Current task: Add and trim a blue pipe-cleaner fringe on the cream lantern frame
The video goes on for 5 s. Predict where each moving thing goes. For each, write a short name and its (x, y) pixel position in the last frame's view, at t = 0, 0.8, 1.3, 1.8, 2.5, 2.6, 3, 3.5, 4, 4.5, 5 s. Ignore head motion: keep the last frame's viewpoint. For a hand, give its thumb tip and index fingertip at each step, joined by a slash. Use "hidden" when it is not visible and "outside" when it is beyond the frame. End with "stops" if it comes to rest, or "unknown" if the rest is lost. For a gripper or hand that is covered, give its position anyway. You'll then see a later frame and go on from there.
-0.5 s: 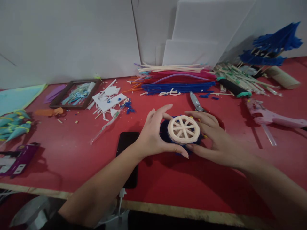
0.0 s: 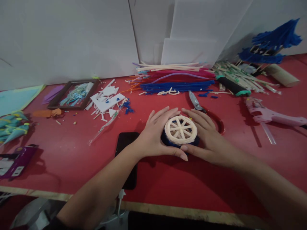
cream lantern frame with blue fringe: (180, 134) (180, 133) (179, 132) (177, 129) (179, 133) (179, 133) (179, 134) (179, 137) (179, 137) (177, 139) (177, 140)
left hand: (189, 162)/(181, 110) (190, 163)/(178, 109) (181, 149)/(167, 113) (181, 155)/(164, 112) (178, 150)/(165, 117) (179, 151)/(166, 119) (178, 151)/(167, 120) (180, 158)/(170, 112) (180, 157)/(174, 113) (178, 161)/(172, 115) (178, 161)/(173, 115)
right hand: (180, 147)/(176, 118) (184, 144)/(178, 118) (195, 135)/(187, 132) (185, 143)/(183, 126) (179, 151)/(175, 122) (178, 150)/(175, 121) (178, 149)/(176, 121) (183, 150)/(179, 128) (179, 152)/(177, 128) (181, 155)/(180, 124) (176, 154)/(177, 124)

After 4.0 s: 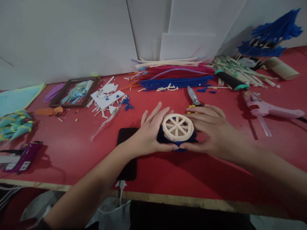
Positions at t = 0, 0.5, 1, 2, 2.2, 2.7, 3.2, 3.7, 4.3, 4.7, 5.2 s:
cream lantern frame with blue fringe: (177, 131) (174, 133) (175, 134) (176, 130) (174, 131) (175, 131) (173, 131) (174, 131) (181, 125) (204, 91) (203, 87)
left hand: (178, 150)/(172, 109) (176, 154)/(170, 110) (175, 154)/(171, 110) (167, 141)/(167, 109) (166, 134)/(167, 110) (176, 149)/(172, 115) (167, 140)/(169, 113) (172, 147)/(172, 114) (184, 104)/(169, 91) (199, 173)/(199, 153) (155, 113)/(146, 96)
right hand: (177, 145)/(175, 123) (178, 148)/(178, 119) (174, 147)/(175, 119) (173, 144)/(179, 117) (178, 141)/(183, 116) (172, 145)/(176, 117) (181, 143)/(181, 115) (172, 145)/(174, 117) (183, 120)/(180, 105) (215, 78)/(209, 80) (213, 72)/(216, 68)

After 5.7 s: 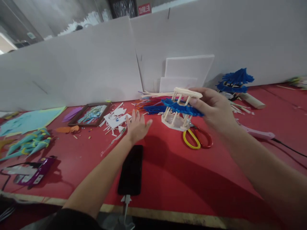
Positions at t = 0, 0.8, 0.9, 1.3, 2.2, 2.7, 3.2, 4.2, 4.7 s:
cream lantern frame with blue fringe: (181, 109) (176, 114) (177, 113) (176, 111) (165, 99) (170, 89) (163, 86) (163, 101) (169, 130)
left hand: (154, 120)/(150, 115) (166, 128)/(164, 129) (154, 118)/(151, 123) (142, 114)/(138, 114) (166, 108)/(161, 106) (173, 101)/(169, 98) (168, 98)/(159, 93) (169, 118)/(152, 106) (169, 147)/(155, 131)
right hand: (184, 100)/(187, 93) (178, 107)/(177, 94) (179, 108)/(178, 94) (179, 108)/(179, 93) (187, 91)/(179, 95) (180, 97)/(175, 107) (167, 119)/(168, 115) (159, 111)/(159, 106) (174, 136)/(172, 133)

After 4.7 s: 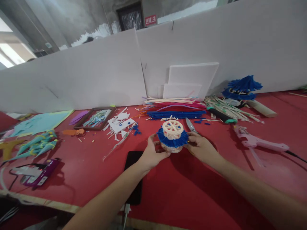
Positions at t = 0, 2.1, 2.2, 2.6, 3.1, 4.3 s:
cream lantern frame with blue fringe: (173, 136) (165, 140) stops
left hand: (172, 155)/(158, 137) (154, 143)/(152, 132) (154, 143)/(152, 133) (155, 143)/(152, 134) (153, 141)/(151, 133) (157, 153)/(148, 129)

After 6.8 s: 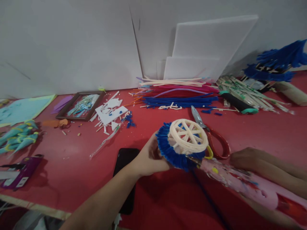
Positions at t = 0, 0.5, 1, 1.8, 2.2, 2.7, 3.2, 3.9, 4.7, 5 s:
pink hot glue gun: hidden (252, 187) (254, 187) (254, 189) (255, 189) (257, 188) (261, 186) (265, 182) stops

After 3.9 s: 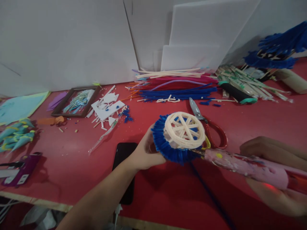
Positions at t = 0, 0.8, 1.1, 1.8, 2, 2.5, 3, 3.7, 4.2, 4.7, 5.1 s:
cream lantern frame with blue fringe: (179, 137) (178, 136) (177, 136) (171, 128) (162, 122) (165, 126) (168, 124) (177, 128) (183, 130) (184, 134) (183, 137)
single blue pipe cleaner: (208, 190) (208, 190) (208, 190) (208, 190) (208, 190) (208, 190) (220, 183) (227, 180) (231, 181) (225, 182) (223, 185)
pink hot glue gun: (259, 169) (261, 168) (260, 168) (271, 138) (255, 133) (260, 138) stops
left hand: (174, 158)/(169, 123) (174, 158)/(169, 124) (173, 160)/(169, 124) (167, 149)/(162, 128) (165, 139)/(154, 128) (172, 143)/(159, 129) (178, 146)/(161, 118) (187, 156)/(170, 125) (191, 158)/(174, 124) (186, 153)/(173, 126) (188, 154)/(174, 126)
right hand: (247, 162)/(238, 160) (246, 163)/(244, 163) (246, 165)/(246, 166) (252, 140)/(253, 131) (256, 136)/(250, 124) (198, 158)/(198, 154) (206, 162)/(211, 177) (214, 166)/(205, 163) (215, 166)/(207, 165) (206, 167)/(195, 163) (204, 167)/(192, 169)

